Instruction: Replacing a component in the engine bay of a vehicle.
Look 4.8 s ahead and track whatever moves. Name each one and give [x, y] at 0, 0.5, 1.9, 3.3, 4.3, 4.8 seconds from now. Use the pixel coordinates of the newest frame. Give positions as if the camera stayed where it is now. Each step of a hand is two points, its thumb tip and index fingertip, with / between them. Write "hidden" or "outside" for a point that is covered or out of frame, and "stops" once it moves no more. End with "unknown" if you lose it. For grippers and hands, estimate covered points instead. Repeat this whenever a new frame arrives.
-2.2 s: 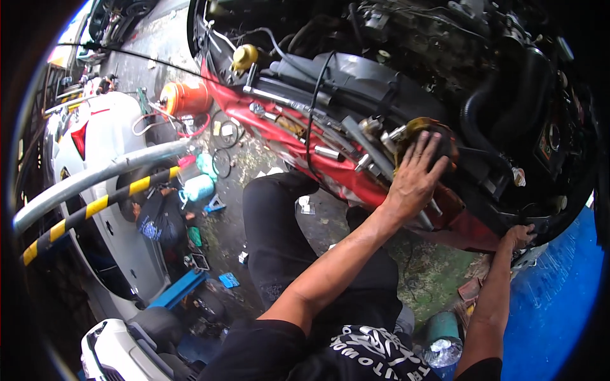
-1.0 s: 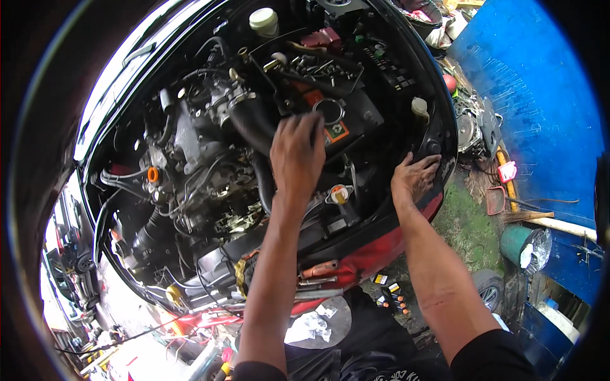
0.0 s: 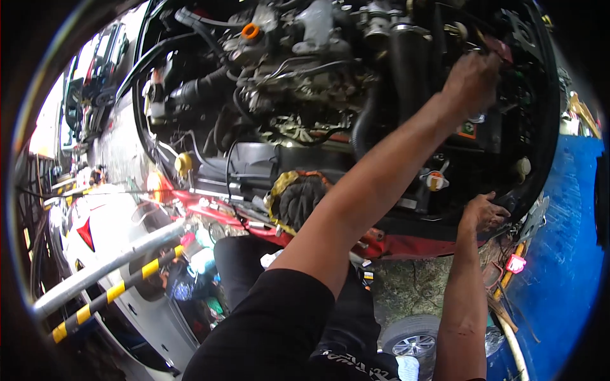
left hand: [494, 82]/[493, 69] [263, 252]/[258, 232] [274, 139]/[272, 130] [332, 95]/[335, 95] [331, 94]/[336, 91] [334, 100]/[337, 98]
right hand: [493, 190]/[510, 216] [515, 185]/[531, 211] outside [355, 133]/[346, 113] [355, 128]/[345, 107] [356, 133]/[347, 112]

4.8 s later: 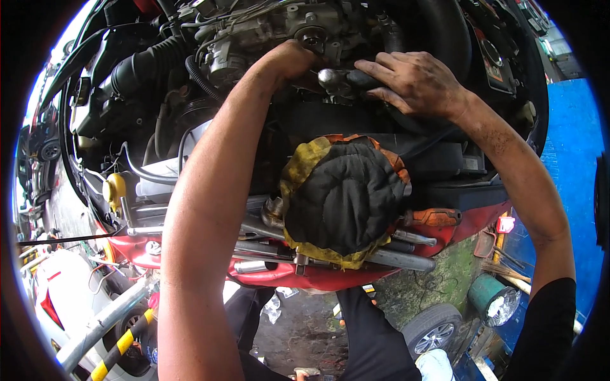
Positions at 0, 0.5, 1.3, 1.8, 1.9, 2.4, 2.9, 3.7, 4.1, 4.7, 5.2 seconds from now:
ratchet wrench with chrome head and black grip: [351, 78] [342, 84] [345, 85] [336, 85] [331, 90] [324, 78] [336, 77] [344, 81] stops
left hand: [331, 59]/[328, 62] [319, 59]/[323, 61] [292, 71]/[293, 70] [310, 59]/[314, 63] [311, 60]/[315, 64] [308, 57]/[310, 63] [322, 47]/[322, 57] [327, 52]/[324, 58] [322, 60]/[324, 65] [316, 58]/[322, 58] [313, 62]/[315, 63]
right hand: [375, 92]/[360, 64] [364, 92]/[349, 67] [372, 96]/[356, 69] [360, 94]/[343, 69] [357, 97]/[338, 72] [347, 88]/[328, 64] [362, 89]/[344, 62] [369, 91]/[352, 65] [371, 95]/[356, 66] [363, 93]/[343, 67] [363, 89]/[354, 66]

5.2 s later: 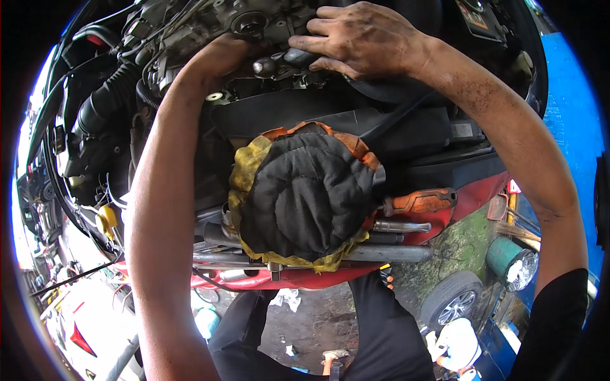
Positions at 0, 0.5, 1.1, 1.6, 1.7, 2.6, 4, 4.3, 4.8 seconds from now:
ratchet wrench with chrome head and black grip: [288, 60] [274, 66] [288, 64] [275, 59] [273, 68] [279, 48] [287, 50] [272, 51] [270, 70]
left hand: [262, 47]/[268, 47] [259, 44]/[272, 46] [260, 44]/[264, 50] [255, 44]/[267, 45] [253, 45]/[263, 47] [260, 28]/[266, 38] [195, 88]/[193, 88] [233, 53]/[235, 53] [247, 45]/[257, 45]
right hand: [316, 63]/[301, 40] [310, 59]/[295, 40] [319, 67]/[291, 47] [306, 63]/[277, 44] [301, 62]/[274, 42] [313, 56]/[275, 31] [313, 55]/[298, 28] [298, 52]/[283, 27] [300, 70]/[278, 46]

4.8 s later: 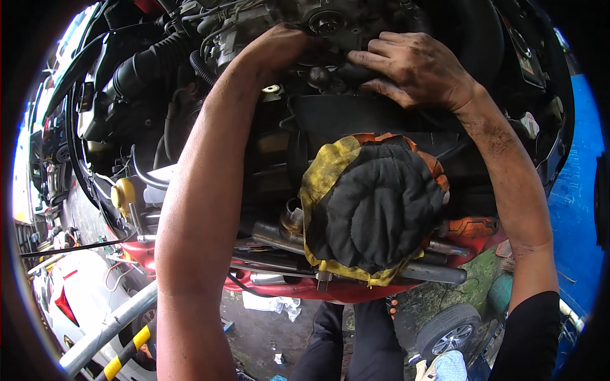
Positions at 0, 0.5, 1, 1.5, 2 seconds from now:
left hand: [322, 44]/[328, 47] [323, 41]/[328, 46] [324, 36]/[329, 43] [327, 32]/[330, 39] [328, 31]/[334, 39]

